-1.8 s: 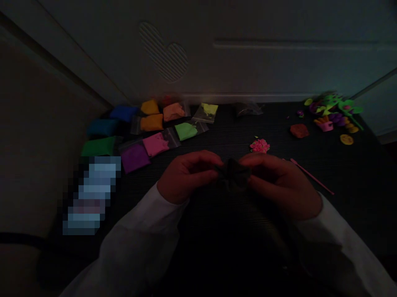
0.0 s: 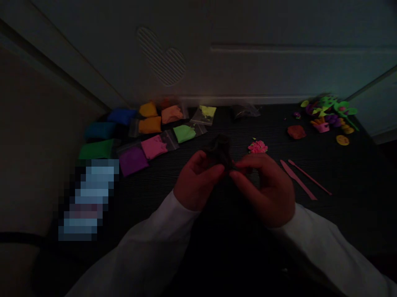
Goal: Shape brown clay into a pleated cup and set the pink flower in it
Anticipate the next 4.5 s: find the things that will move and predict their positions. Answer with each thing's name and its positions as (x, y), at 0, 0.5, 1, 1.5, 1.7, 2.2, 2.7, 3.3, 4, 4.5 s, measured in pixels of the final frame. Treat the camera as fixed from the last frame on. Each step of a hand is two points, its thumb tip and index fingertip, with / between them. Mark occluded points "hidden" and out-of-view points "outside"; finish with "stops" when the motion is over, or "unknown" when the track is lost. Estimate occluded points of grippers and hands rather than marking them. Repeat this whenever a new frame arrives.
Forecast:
dark brown pleated clay cup: (220, 153) (222, 150) (224, 151) (232, 156) (232, 156) (233, 154) (228, 157) (211, 171) (203, 165) (201, 166)
left hand: (225, 168)/(215, 156) (227, 169)/(217, 159) (225, 169)/(216, 160) (234, 177)/(223, 166) (233, 176)/(223, 166) (229, 173)/(225, 162) (227, 170)/(225, 158) (236, 190)/(238, 158) (229, 174)/(221, 173) (227, 169)/(223, 177)
right hand: (233, 175)/(236, 168) (233, 172)/(234, 167) (233, 170)/(234, 167) (240, 168)/(239, 162) (240, 170)/(239, 168) (237, 166)/(240, 164) (239, 161)/(238, 156) (224, 182)/(224, 168) (233, 168)/(230, 163) (234, 167)/(230, 163)

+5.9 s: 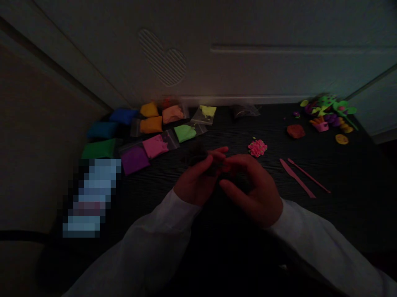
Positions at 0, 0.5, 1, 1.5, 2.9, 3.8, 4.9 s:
dark brown pleated clay cup: (195, 155) (213, 156) (202, 167) (197, 167) (220, 153) (214, 146) (215, 149)
left hand: (213, 157)/(222, 157) (224, 175)/(233, 151) (232, 182)/(232, 152) (226, 174)/(232, 163) (224, 166)/(229, 156) (216, 155)/(217, 152) (221, 160)/(219, 157)
right hand: (222, 185)/(223, 165) (226, 180)/(229, 162) (223, 188)/(220, 168) (218, 191)/(220, 172) (232, 167)/(232, 163) (229, 168)/(227, 157) (230, 171)/(225, 164)

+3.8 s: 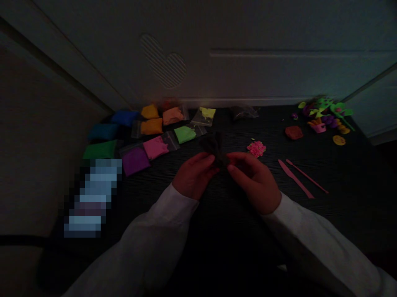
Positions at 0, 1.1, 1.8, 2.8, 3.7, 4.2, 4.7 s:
dark brown pleated clay cup: (213, 147) (215, 150) (216, 153) (215, 151) (227, 162) (230, 159) (229, 156)
left hand: (215, 156)/(216, 153) (220, 161)/(218, 158) (223, 164)/(222, 160) (220, 161)/(224, 155) (219, 170)/(220, 160) (225, 171)/(224, 160) (219, 165)/(221, 157)
right hand: (228, 168)/(226, 158) (229, 172)/(224, 164) (231, 174)/(225, 167) (231, 172)/(227, 168) (240, 164)/(232, 153) (233, 167)/(229, 148) (227, 165)/(227, 160)

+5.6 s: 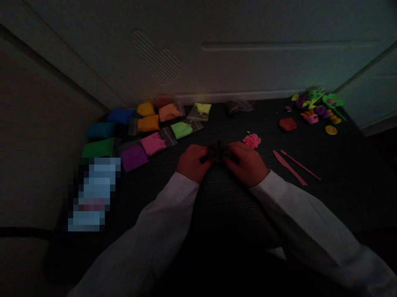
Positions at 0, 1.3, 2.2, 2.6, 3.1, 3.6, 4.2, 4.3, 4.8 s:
dark brown pleated clay cup: (219, 152) (223, 150) (231, 146) (228, 148) (227, 148) (228, 147) (224, 161) (224, 163) (224, 172)
left hand: (213, 159)/(214, 155) (220, 162)/(220, 158) (219, 155)/(218, 155) (218, 156)/(215, 156) (219, 156)/(212, 153) (219, 157)/(211, 149) (218, 159)/(212, 145) (218, 161)/(212, 145) (220, 171)/(227, 155)
right hand: (226, 158)/(222, 156) (226, 160)/(224, 158) (226, 158)/(222, 154) (227, 160)/(220, 155) (225, 161)/(221, 156) (226, 159)/(220, 154) (231, 165)/(225, 142) (231, 166)/(225, 146) (232, 173)/(226, 165)

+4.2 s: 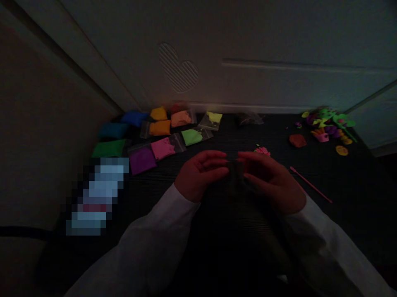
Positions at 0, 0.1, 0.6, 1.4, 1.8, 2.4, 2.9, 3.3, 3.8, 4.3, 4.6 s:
dark brown pleated clay cup: (236, 174) (236, 177) (236, 186) (236, 182) (235, 175) (232, 171) (228, 178) (232, 165) (230, 165) (234, 171) (233, 170)
left hand: (230, 171)/(224, 156) (230, 173)/(224, 157) (232, 184)/(240, 169) (234, 189)/(237, 170) (235, 180)/(236, 165) (226, 163)/(231, 159) (231, 168)/(230, 162) (230, 171)/(227, 156) (228, 175)/(228, 161) (224, 177)/(233, 167) (227, 176)/(235, 165)
right hand: (242, 178)/(239, 155) (243, 180)/(238, 159) (244, 187)/(239, 179) (246, 184)/(239, 178) (247, 179)/(240, 168) (253, 163)/(246, 154) (242, 180)/(234, 164) (240, 172)/(240, 165) (246, 167)/(239, 162) (243, 171)/(242, 164) (242, 170)/(241, 163)

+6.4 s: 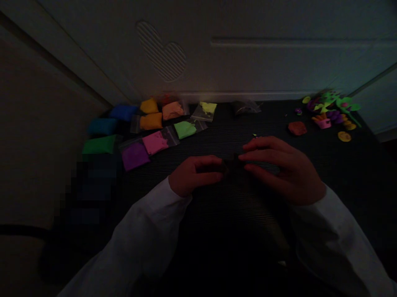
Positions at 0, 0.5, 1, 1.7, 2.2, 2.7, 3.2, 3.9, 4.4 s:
dark brown pleated clay cup: (233, 167) (232, 172) (232, 176) (229, 181) (228, 175) (227, 167) (227, 169) stops
left hand: (225, 177)/(230, 168) (224, 178)/(223, 167) (225, 178)/(225, 167) (220, 183)/(222, 170) (217, 165)/(225, 159) (146, 162)/(148, 162) (176, 154)/(177, 152) (217, 166)/(219, 157) (214, 166)/(220, 157)
right hand: (249, 168)/(238, 159) (247, 173)/(236, 165) (245, 172)/(237, 166) (241, 179)/(236, 173) (241, 174)/(237, 167) (242, 170)/(239, 160) (239, 170)/(238, 162) (239, 172)/(233, 164) (238, 175)/(235, 166)

